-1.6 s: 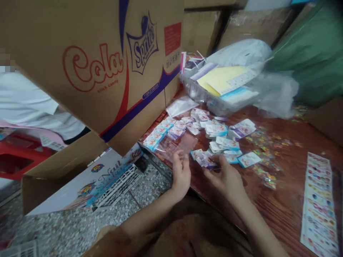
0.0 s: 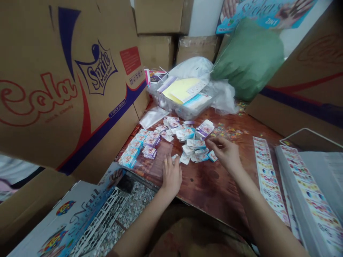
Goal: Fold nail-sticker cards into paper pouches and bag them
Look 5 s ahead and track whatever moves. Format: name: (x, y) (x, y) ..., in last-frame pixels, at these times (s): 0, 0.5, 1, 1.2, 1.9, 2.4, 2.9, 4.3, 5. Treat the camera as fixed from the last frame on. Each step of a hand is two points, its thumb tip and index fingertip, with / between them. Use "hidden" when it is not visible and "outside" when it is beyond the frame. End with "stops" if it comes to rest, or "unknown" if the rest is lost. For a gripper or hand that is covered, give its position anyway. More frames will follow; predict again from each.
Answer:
purple and white paper pouch: hidden hidden hidden hidden hidden hidden (185, 119) (204, 181) (204, 179)
small closed blue paper pouch: (176, 158) (190, 162) (186, 158) stops
left hand: (177, 167)/(180, 158) (185, 167)/(191, 159) (181, 164)/(190, 157) (181, 168)/(190, 156) (178, 161)/(185, 157) (180, 161)/(186, 158) (170, 131)/(174, 126) (190, 126)/(189, 122) (186, 128)/(187, 128)
right hand: (209, 142)/(208, 143) (219, 160)/(217, 159) (214, 148)/(211, 149) (198, 128)/(196, 128) unknown

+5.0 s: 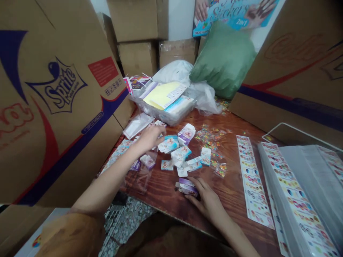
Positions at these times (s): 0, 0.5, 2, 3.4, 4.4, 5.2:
purple and white paper pouch: hidden hidden hidden (183, 188) (204, 197) (236, 199)
purple and white paper pouch: (186, 187) (168, 193) (169, 190) hidden (173, 191) (173, 191)
nail-sticker strip: hidden hidden hidden hidden (254, 176) (256, 228)
left hand: (162, 136)/(164, 136) (151, 169)/(152, 163) (184, 205)/(172, 176) (193, 198)/(172, 173) (224, 207)/(214, 198) (258, 216)/(248, 202)
right hand: (189, 193)/(186, 178) (171, 197)/(169, 186) unknown

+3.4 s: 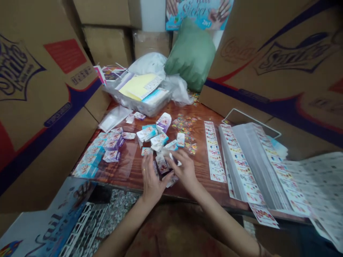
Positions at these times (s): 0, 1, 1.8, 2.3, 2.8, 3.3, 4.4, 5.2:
purple and white paper pouch: (162, 164) (179, 168) (199, 161) (199, 173) (202, 177) (188, 165) (187, 169) (187, 171)
nail-sticker strip: hidden (216, 149) (212, 177) (213, 177) (215, 180) (198, 193) (201, 185) (202, 178)
left hand: (170, 171)/(152, 154) (193, 171)/(187, 167) (213, 169)/(207, 161) (204, 172)/(204, 170) (207, 178)/(206, 175) (204, 176)/(195, 167) (205, 181)/(194, 173) (204, 180)/(192, 172)
right hand: (168, 159)/(166, 153) (214, 148)/(221, 142) (218, 166)/(214, 162) (217, 165)/(212, 168) (217, 166)/(215, 165) (205, 188)/(203, 168) (205, 185)/(199, 176) (206, 181)/(199, 177)

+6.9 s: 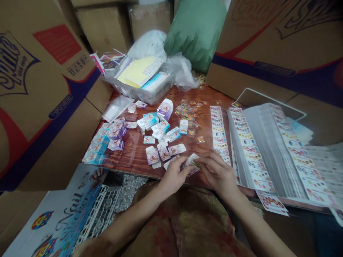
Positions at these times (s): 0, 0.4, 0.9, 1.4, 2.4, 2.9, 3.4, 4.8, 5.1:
purple and white paper pouch: (191, 163) (190, 165) (190, 167) (192, 166) (193, 176) (152, 171) (141, 159) stops
purple and white paper pouch: (177, 149) (177, 149) (177, 149) (177, 149) (177, 149) (177, 149) (178, 144) (183, 143) (192, 133)
nail-sticker strip: hidden hidden hidden hidden hidden hidden hidden (222, 135) (211, 152)
left hand: (195, 166)/(196, 164) (195, 167)/(198, 159) (192, 175)/(194, 157) (200, 172)/(192, 159) (187, 164)/(188, 161) (146, 165)/(149, 161) (138, 159)/(139, 152) (201, 145)/(195, 145) (211, 140)/(201, 136)
right hand: (199, 162)/(194, 163) (198, 165)/(194, 157) (198, 168)/(189, 158) (202, 162)/(206, 146) (198, 169)/(195, 167) (189, 157)/(186, 155) (183, 145)/(185, 150) (216, 135)/(222, 128) (211, 153)/(218, 139)

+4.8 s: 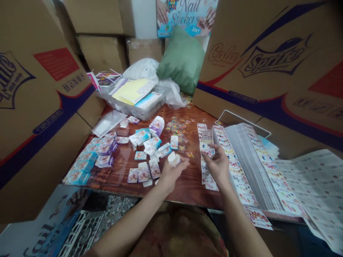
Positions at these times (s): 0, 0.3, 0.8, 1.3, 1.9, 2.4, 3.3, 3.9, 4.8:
purple and white paper pouch: (174, 160) (181, 151) (190, 168) (180, 171) (178, 177) (179, 175) (183, 186) (181, 184) (183, 188)
nail-sticker strip: (208, 151) (199, 168) (209, 178) (195, 183) (194, 185) (201, 178) (189, 181) hidden hidden
left hand: (190, 161)/(185, 161) (199, 156)/(190, 153) (204, 173)/(198, 171) (197, 181)/(189, 177) (195, 188)/(187, 182) (191, 182)/(183, 174) (188, 186)/(185, 185) (183, 181)/(181, 183) (185, 186)/(184, 175)
right hand: (203, 151)/(208, 145) (200, 169)/(205, 155) (208, 166)/(205, 165) (200, 178)/(195, 174) (199, 178)/(194, 175) (201, 179)/(196, 176) (190, 180)/(189, 179) (189, 159)/(189, 160) (191, 185)/(187, 173)

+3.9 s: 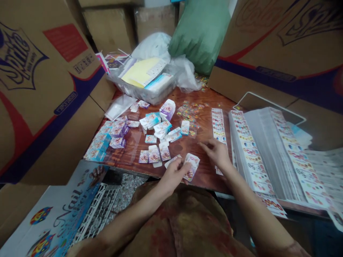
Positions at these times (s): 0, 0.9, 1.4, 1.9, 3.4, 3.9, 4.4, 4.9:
purple and white paper pouch: (191, 166) (194, 170) (192, 174) (193, 179) (140, 152) stops
nail-sticker strip: hidden hidden hidden hidden (219, 141) (221, 138) (207, 152) (208, 169)
left hand: (194, 163)/(191, 165) (196, 169)/(195, 158) (195, 169)/(190, 160) (195, 172)/(190, 163) (137, 147)/(137, 145) (138, 148)/(139, 145) (203, 155)/(202, 145) (212, 164)/(210, 147)
right hand: (201, 143)/(200, 146) (203, 168)/(199, 156) (200, 170)/(194, 163) (198, 171)/(196, 168) (215, 140)/(226, 133) (219, 138)/(231, 130) (205, 162)/(214, 149) (214, 161)/(218, 144)

